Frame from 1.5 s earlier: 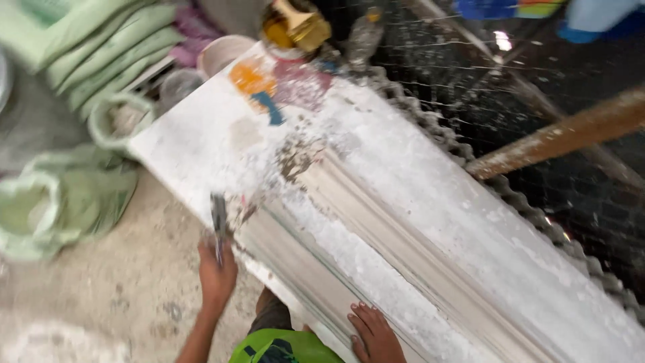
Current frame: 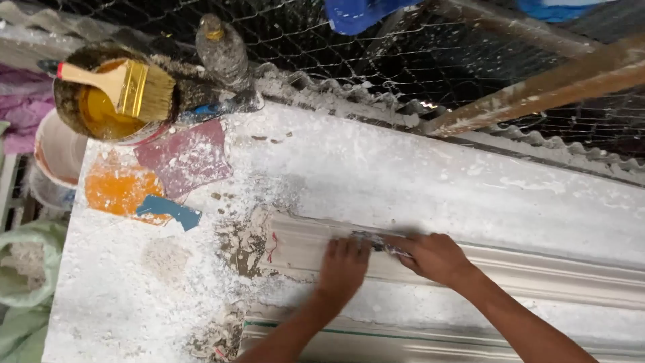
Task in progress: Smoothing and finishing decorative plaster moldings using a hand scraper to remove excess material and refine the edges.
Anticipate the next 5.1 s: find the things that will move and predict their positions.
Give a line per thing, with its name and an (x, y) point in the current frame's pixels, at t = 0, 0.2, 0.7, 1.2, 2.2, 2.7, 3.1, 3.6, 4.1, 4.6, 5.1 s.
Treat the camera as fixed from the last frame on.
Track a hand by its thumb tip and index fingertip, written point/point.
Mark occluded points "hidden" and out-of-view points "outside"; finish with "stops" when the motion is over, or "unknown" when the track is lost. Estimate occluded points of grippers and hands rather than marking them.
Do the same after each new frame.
metal hand scraper with purple handle: (381, 244) (318, 230) (318, 233) (308, 235) (305, 226) (400, 233) (453, 245) (494, 258) (610, 261) outside outside
left hand: (359, 254)/(364, 239) (297, 242)/(304, 235) (293, 243)/(299, 236) (288, 243)/(290, 237) (297, 232)/(315, 224) (401, 238)/(409, 231) (448, 249)/(459, 244) (491, 263)/(498, 258) (608, 265)/(611, 264) outside outside
right hand: (401, 256)/(383, 238) (337, 237)/(325, 227) (332, 237)/(322, 231) (326, 243)/(312, 231) (480, 294)/(505, 282) (480, 294)/(507, 282) (473, 292)/(507, 282) (583, 316)/(607, 306) (600, 310)/(622, 298) (639, 335)/outside outside

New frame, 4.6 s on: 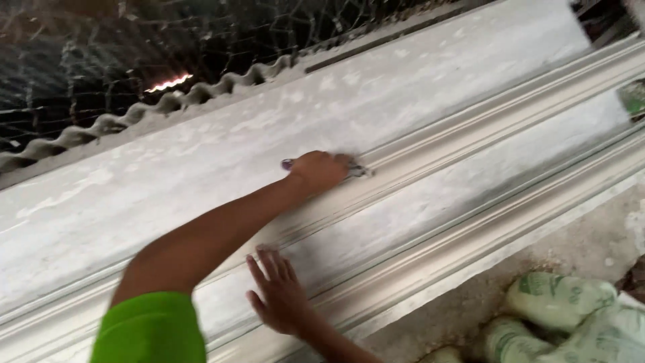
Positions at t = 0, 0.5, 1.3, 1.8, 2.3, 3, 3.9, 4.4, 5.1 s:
metal hand scraper with purple handle: (335, 166) (356, 160) (488, 110) (589, 59) (623, 39) (611, 47) (564, 119) (563, 114) (623, 88)
left hand: (327, 170)/(349, 156) (351, 169)/(360, 162) (487, 120)/(495, 97) (595, 57)/(598, 51) (628, 47)/(622, 44) (636, 36)/(595, 41) (561, 143)/(553, 133) (556, 137)/(558, 125) (618, 112)/(618, 100)
right hand: (248, 293)/(250, 258) (520, 161)/(529, 140) (612, 102)/(612, 80) (609, 102)/(616, 75) (620, 93)/(621, 74) (609, 103)/(618, 75) (631, 122)/(633, 105) (637, 118)/(637, 101) (639, 121)/(641, 102)

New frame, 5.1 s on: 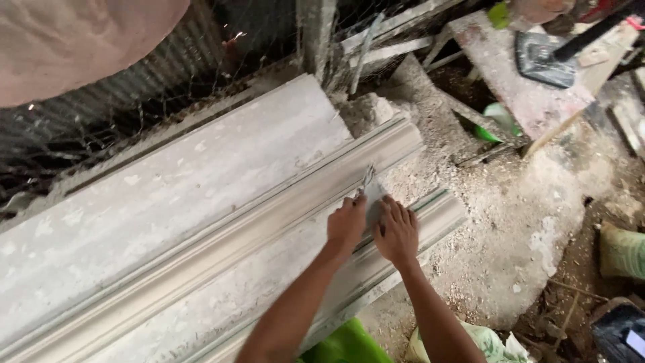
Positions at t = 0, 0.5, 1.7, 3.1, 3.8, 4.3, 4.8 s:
metal hand scraper with purple handle: (363, 188) (378, 179) (419, 157) outside outside outside outside
left hand: (359, 214)/(362, 199) (375, 202)/(376, 186) (417, 176)/(418, 161) outside outside outside outside
right hand: (377, 223)/(379, 201) (379, 223)/(381, 200) (427, 153)/(426, 141) outside outside outside outside

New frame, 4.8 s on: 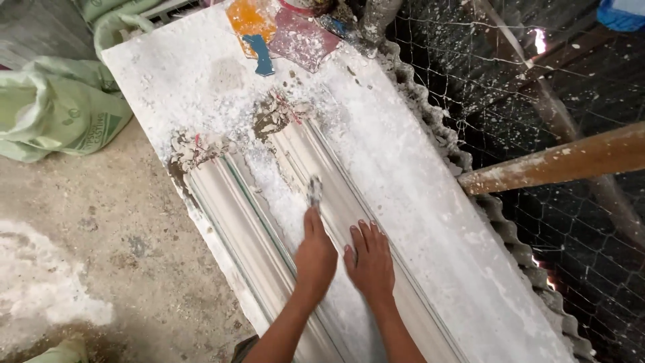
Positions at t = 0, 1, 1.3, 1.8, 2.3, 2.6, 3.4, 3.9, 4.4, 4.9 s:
metal hand scraper with purple handle: (314, 202) (273, 155) (282, 254) (290, 185) (298, 174) (310, 194) (344, 240) (355, 259) (363, 278) (388, 309)
left hand: (320, 245)/(314, 208) (277, 164)/(270, 146) (279, 280)/(267, 257) (266, 192)/(284, 184) (269, 171)/(286, 173) (282, 193)/(301, 190) (316, 233)/(329, 240) (328, 253)/(341, 257) (337, 273)/(356, 278) (361, 307)/(373, 307)
right hand: (348, 247)/(351, 228) (350, 247)/(353, 228) (351, 248)/(355, 230) (350, 246)/(364, 227) (336, 359)/outside outside (319, 354)/outside (314, 356)/outside outside outside

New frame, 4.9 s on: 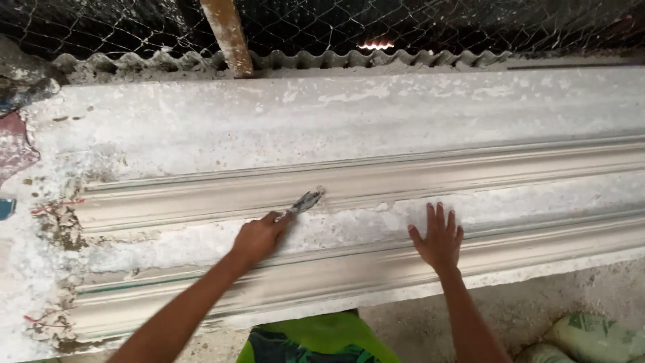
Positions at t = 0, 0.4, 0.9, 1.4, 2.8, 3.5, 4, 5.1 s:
metal hand scraper with purple handle: (297, 208) (320, 207) (347, 205) (439, 193) (605, 174) outside outside outside
left hand: (281, 231)/(290, 219) (302, 229)/(312, 221) (335, 226)/(345, 215) (429, 214)/(435, 200) (595, 197)/(597, 184) outside outside outside
right hand: (410, 227)/(428, 206) (416, 226)/(430, 207) (420, 228)/(437, 208) (527, 213)/(539, 197) outside outside outside outside

